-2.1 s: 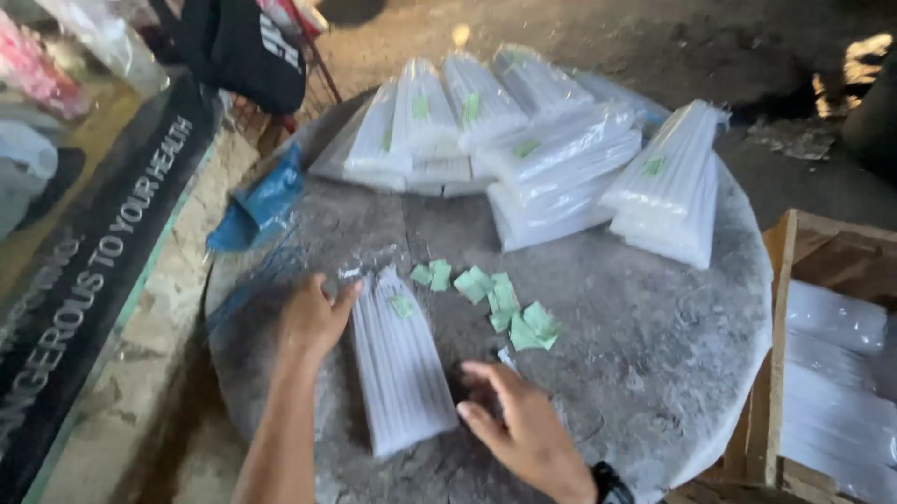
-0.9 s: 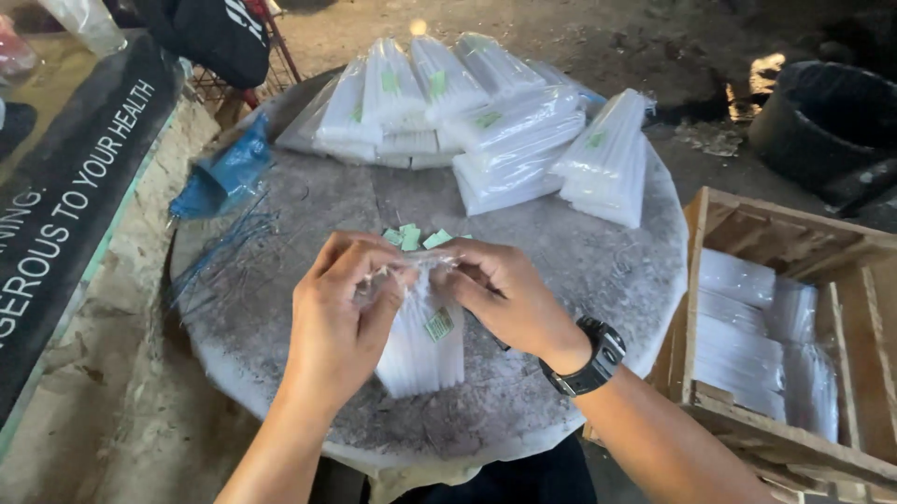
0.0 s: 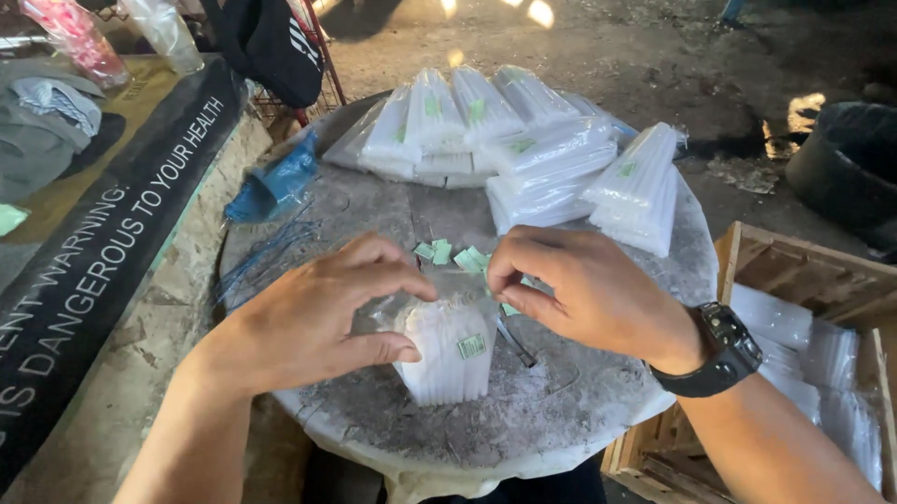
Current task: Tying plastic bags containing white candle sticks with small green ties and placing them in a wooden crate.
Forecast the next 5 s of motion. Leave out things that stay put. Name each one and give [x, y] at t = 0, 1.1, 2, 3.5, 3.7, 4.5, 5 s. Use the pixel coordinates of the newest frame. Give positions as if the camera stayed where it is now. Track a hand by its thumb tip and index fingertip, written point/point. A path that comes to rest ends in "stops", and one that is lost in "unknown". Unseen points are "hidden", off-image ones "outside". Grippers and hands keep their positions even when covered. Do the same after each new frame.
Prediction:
clear plastic bag of white candles: [446, 347] [440, 349] [430, 344] [469, 353] [485, 349] [819, 384] [793, 406]
left hand: [411, 356]/[432, 299] [441, 319]/[433, 298] [418, 329]/[403, 256] [532, 305]/[507, 294] [540, 303]/[512, 286] [511, 356]/[511, 355] [530, 362]/[527, 379]
right hand: [501, 294]/[503, 294] [467, 357]/[441, 250] [461, 283]/[421, 285] [511, 281]/[459, 284] [533, 295]/[504, 318] outside/[876, 350] [836, 359]/[792, 371]

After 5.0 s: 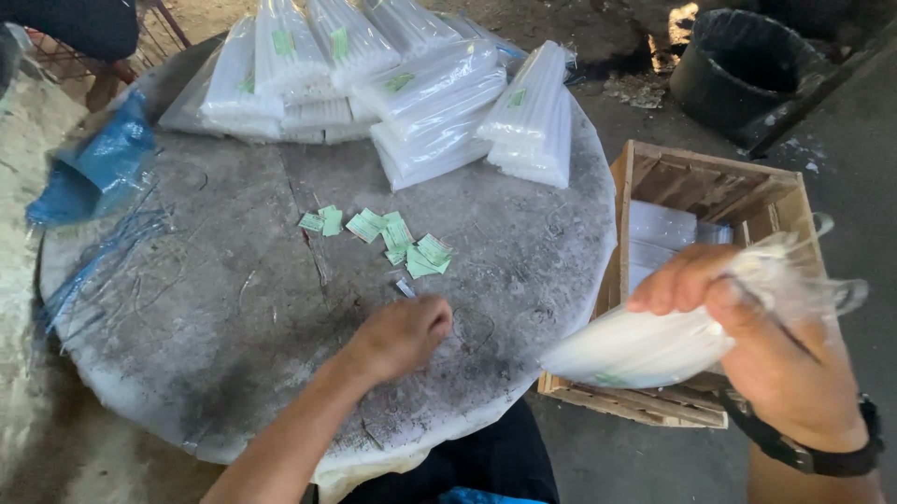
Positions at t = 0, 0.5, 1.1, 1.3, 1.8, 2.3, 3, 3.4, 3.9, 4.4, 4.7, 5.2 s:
clear plastic bag of white candles: [680, 336] [647, 342] [568, 334] [517, 328] [477, 350] [479, 302] [477, 289] [486, 287] [389, 299] hidden [445, 462] [374, 407]
thin string tie: hidden hidden [437, 235] [498, 221] [486, 206] [450, 240] [453, 233] [445, 238] [509, 360] [442, 409] [398, 440] [337, 300]
left hand: [439, 322]/[438, 341] [442, 350]/[458, 328] [432, 229]/[429, 230] [480, 213]/[474, 240] [403, 208]/[452, 194] [418, 233]/[412, 242] [417, 234]/[424, 241] [389, 271]/[410, 279] [540, 436]/[566, 445] [378, 361]/[421, 360] outside [249, 297]/[250, 292]
right hand: [716, 282]/[677, 298] [673, 290]/[627, 317] [582, 289]/[556, 324] [527, 298]/[498, 313] [462, 299]/[438, 308] [488, 240]/[464, 252] [490, 213]/[486, 213] [503, 200]/[476, 202] [374, 224]/[388, 224] unknown

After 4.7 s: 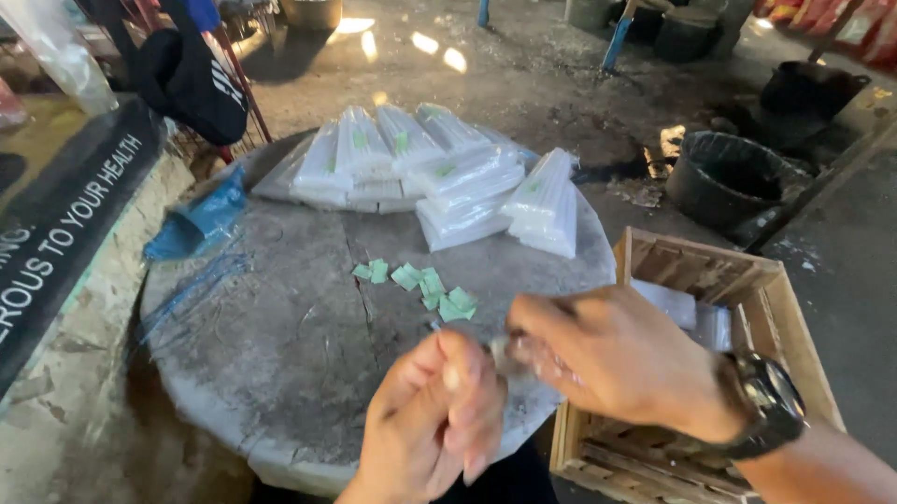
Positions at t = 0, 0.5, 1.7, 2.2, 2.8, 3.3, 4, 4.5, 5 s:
clear plastic bag of white candles: [505, 385] [446, 375] [477, 385] [478, 388] [452, 335] [459, 321] [457, 319] [436, 321] [441, 347]
thin string tie: [484, 353] [432, 295] hidden hidden [463, 317] hidden hidden [495, 346] [435, 255]
left hand: [454, 372]/[466, 385] [387, 283]/[392, 278] [482, 338]/[486, 329] [487, 333]/[475, 343] [475, 371]/[479, 373] [478, 370]/[476, 371] [489, 362]/[482, 366] [467, 351]/[462, 366] [339, 262]/[344, 257]
right hand: [512, 355]/[533, 350] [449, 298]/[457, 299] [483, 299]/[467, 313] [455, 299]/[461, 318] [442, 293]/[448, 301] [469, 294]/[452, 279] [462, 282]/[453, 297] [462, 316]/[443, 303] [459, 298]/[452, 305]

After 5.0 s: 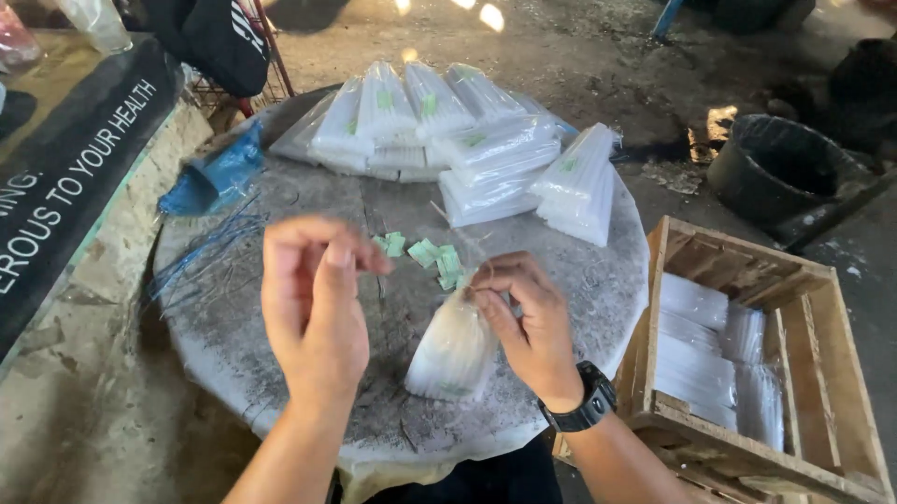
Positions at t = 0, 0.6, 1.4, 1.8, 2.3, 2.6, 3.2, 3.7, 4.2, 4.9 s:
thin string tie: [455, 241] [456, 288] [474, 283] [482, 280] [484, 279] [480, 280] [486, 318] [521, 363] [470, 305] [479, 277]
left hand: [339, 247]/[346, 241] [445, 296]/[442, 282] [491, 270]/[476, 284] [484, 271]/[466, 259] [478, 267]/[485, 279] [470, 263]/[478, 277] [451, 282]/[432, 289] [479, 293]/[465, 298] [470, 293]/[461, 305] [471, 286]/[458, 297]
right hand: [479, 294]/[471, 299] [486, 278]/[470, 289] [488, 267]/[486, 284] [495, 274]/[479, 287] [489, 279]/[491, 275] [493, 294]/[494, 284] [553, 348]/[534, 368] [676, 418]/[627, 398] [490, 330]/[470, 339] [466, 336]/[461, 334]

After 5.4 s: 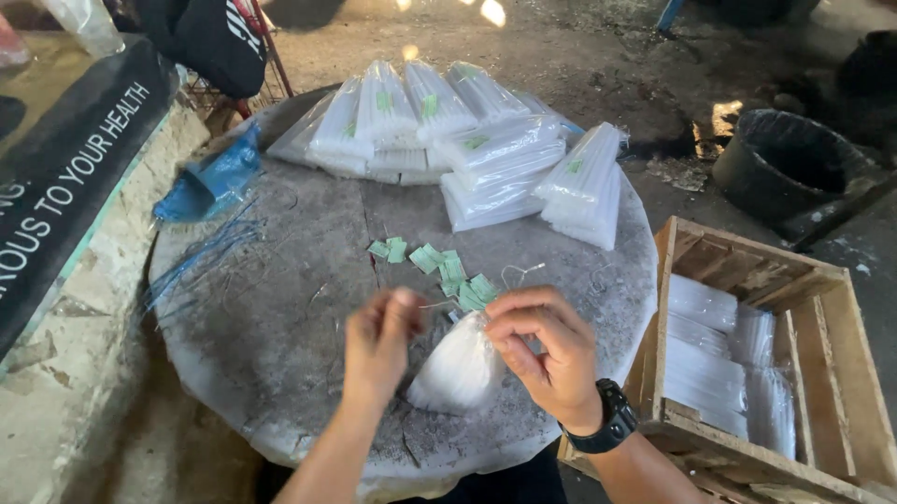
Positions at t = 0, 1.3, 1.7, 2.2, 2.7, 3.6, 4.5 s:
clear plastic bag of white candles: [457, 364] [483, 381] [480, 376] [481, 380] [480, 379] [479, 364] [456, 363]
thin string tie: [462, 302] hidden [506, 313] [510, 318] [516, 316] [506, 340] [460, 249]
left hand: [407, 298]/[425, 313] [509, 305]/[504, 311] [503, 302]/[489, 300] [496, 315]/[494, 332] [506, 305]/[496, 327] [471, 297]/[471, 298] [452, 348]/[454, 314]
right hand: [502, 335]/[491, 329] [516, 311]/[502, 317] [520, 317]/[507, 323] [525, 322]/[514, 320] [529, 329]/[523, 329] [526, 412]/[531, 430] [473, 399]/[466, 379]

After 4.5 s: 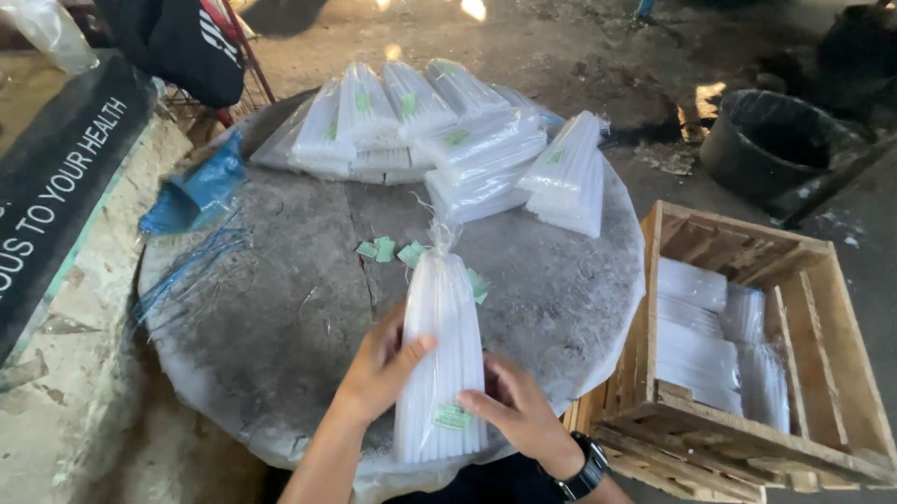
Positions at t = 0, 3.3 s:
right hand: [457, 391]/[452, 373] [771, 333]/[776, 327]

